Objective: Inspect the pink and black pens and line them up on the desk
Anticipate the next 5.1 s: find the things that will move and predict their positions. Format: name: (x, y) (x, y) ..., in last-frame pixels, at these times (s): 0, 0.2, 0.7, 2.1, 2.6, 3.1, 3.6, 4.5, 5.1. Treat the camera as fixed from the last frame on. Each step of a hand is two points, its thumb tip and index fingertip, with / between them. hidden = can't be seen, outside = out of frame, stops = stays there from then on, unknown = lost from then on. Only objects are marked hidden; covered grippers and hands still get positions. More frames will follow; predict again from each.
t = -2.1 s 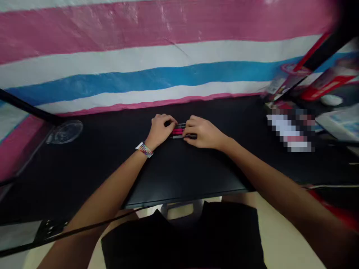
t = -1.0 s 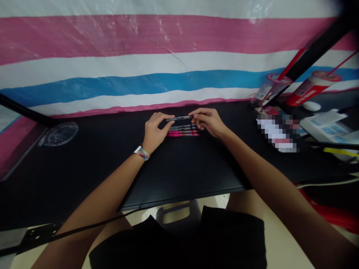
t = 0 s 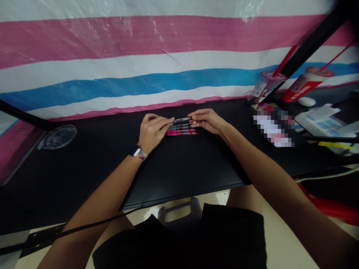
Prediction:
black pen: (181, 120) (181, 120) (182, 120) (181, 122) (179, 119) (179, 115) (176, 114) (177, 116) (177, 117)
left hand: (172, 123)/(175, 121) (171, 125)/(176, 120) (172, 126)/(179, 120) (175, 127)/(172, 129) (170, 121)/(165, 133) (168, 119)/(167, 121) (161, 114)/(161, 125) (168, 120)/(165, 116) (168, 119)/(167, 122)
right hand: (191, 119)/(189, 115) (191, 119)/(189, 116) (191, 115)/(188, 117) (186, 123)/(184, 119) (188, 115)/(187, 114) (190, 110)/(189, 111) (191, 110)/(189, 108) (190, 114)/(188, 112) (189, 115)/(186, 114)

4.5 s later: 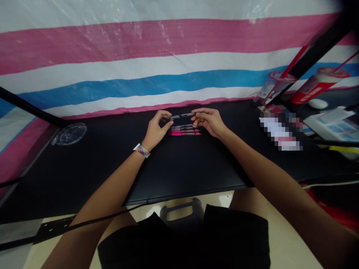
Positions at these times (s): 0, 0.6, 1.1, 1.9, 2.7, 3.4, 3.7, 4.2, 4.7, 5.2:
black pen: (182, 116) (181, 117) (183, 116) (182, 112) (184, 112) (185, 112) (184, 113) (184, 113) (184, 115) (184, 124)
left hand: (173, 120)/(170, 116) (173, 119)/(171, 122) (171, 119)/(172, 118) (169, 118)/(170, 116) (170, 118)/(171, 116) (170, 117)/(171, 117) (171, 118)/(172, 117) (172, 119)/(173, 118) (172, 120)/(172, 118) (172, 124)/(174, 124)
right hand: (194, 114)/(192, 113) (193, 116)/(191, 114) (195, 116)/(191, 112) (199, 107)/(193, 107) (198, 108)/(195, 106) (200, 106)/(194, 106) (198, 108)/(195, 107) (199, 108)/(196, 107) (194, 111)/(193, 110) (197, 122)/(193, 123)

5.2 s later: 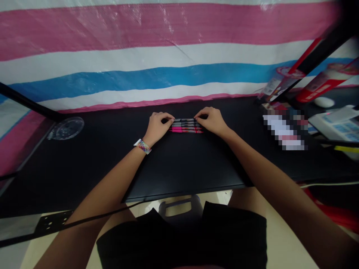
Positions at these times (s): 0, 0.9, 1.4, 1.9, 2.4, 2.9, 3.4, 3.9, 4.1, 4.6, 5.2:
pink pen: (186, 132) (186, 132) (186, 132) (179, 138) (183, 118) (179, 115) (183, 112) (181, 112) (184, 108) (183, 112) (183, 115)
left hand: (172, 120)/(174, 120) (173, 122)/(173, 125) (171, 121)/(172, 123) (171, 118)/(172, 116) (178, 117)/(178, 118) (169, 110)/(167, 124) (175, 113)/(173, 114) (165, 105)/(164, 124) (168, 109)/(166, 110) (169, 110)/(169, 122) (171, 112)/(172, 110)
right hand: (198, 119)/(194, 120) (198, 121)/(194, 122) (182, 135)/(184, 137) (183, 137)/(182, 139) (189, 116)/(189, 119) (192, 113)/(191, 111) (196, 108)/(195, 108) (196, 109)/(196, 107) (200, 107)/(200, 105) (195, 113)/(195, 109) (194, 114)/(193, 111)

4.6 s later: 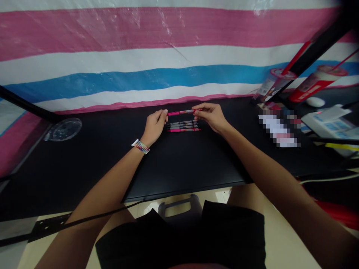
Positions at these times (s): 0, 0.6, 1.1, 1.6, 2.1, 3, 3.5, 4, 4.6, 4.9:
pink pen: (182, 112) (182, 114) (183, 114) (185, 111) (185, 109) (186, 109) (186, 109) (183, 115) (182, 121) (182, 120)
left hand: (168, 110)/(168, 122) (170, 112)/(171, 110) (174, 117)/(174, 114) (175, 114)/(172, 113) (175, 114)/(172, 112) (176, 115)/(173, 113) (176, 115)/(173, 113) (172, 117)/(173, 116) (169, 119)/(174, 118) (168, 118)/(171, 117)
right hand: (194, 113)/(193, 109) (192, 114)/(192, 111) (194, 113)/(193, 111) (202, 106)/(190, 107) (202, 103)/(187, 101) (200, 103)/(186, 100) (200, 101)/(187, 98) (193, 115)/(190, 114) (194, 119)/(189, 121) (183, 134)/(183, 136)

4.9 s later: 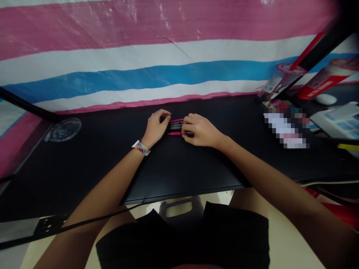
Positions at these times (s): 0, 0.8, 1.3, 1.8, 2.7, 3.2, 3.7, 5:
pink pen: (182, 134) (180, 114) (183, 112) (183, 112) (179, 110) (179, 108) (183, 106) (184, 104)
left hand: (169, 117)/(171, 116) (177, 115)/(174, 117) (175, 114)/(173, 117) (170, 111)/(169, 120) (165, 105)/(165, 127) (163, 103)/(164, 122) (166, 110)/(166, 107) (165, 110)/(164, 108)
right hand: (184, 134)/(184, 136) (191, 110)/(192, 111) (191, 111)/(192, 108) (191, 111)/(191, 108) (192, 111)/(192, 107) (194, 108)/(193, 105) (200, 104)/(199, 102) (203, 103)/(201, 100)

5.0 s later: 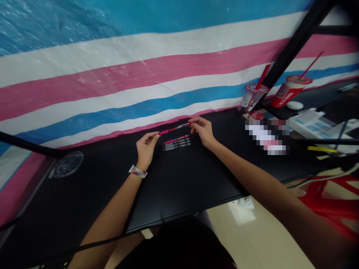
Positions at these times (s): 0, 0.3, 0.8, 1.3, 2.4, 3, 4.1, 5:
left hand: (160, 135)/(159, 133) (161, 135)/(160, 133) (161, 135)/(160, 133) (161, 136)/(160, 134) (160, 135)/(161, 141) (163, 137)/(163, 131) (167, 139)/(167, 135) (167, 138)/(167, 134)
right hand: (192, 124)/(189, 122) (193, 124)/(190, 122) (192, 125)/(190, 123) (193, 125)/(191, 122) (184, 133)/(183, 131) (184, 132)/(183, 130) (185, 131)/(184, 128) (189, 126)/(179, 128)

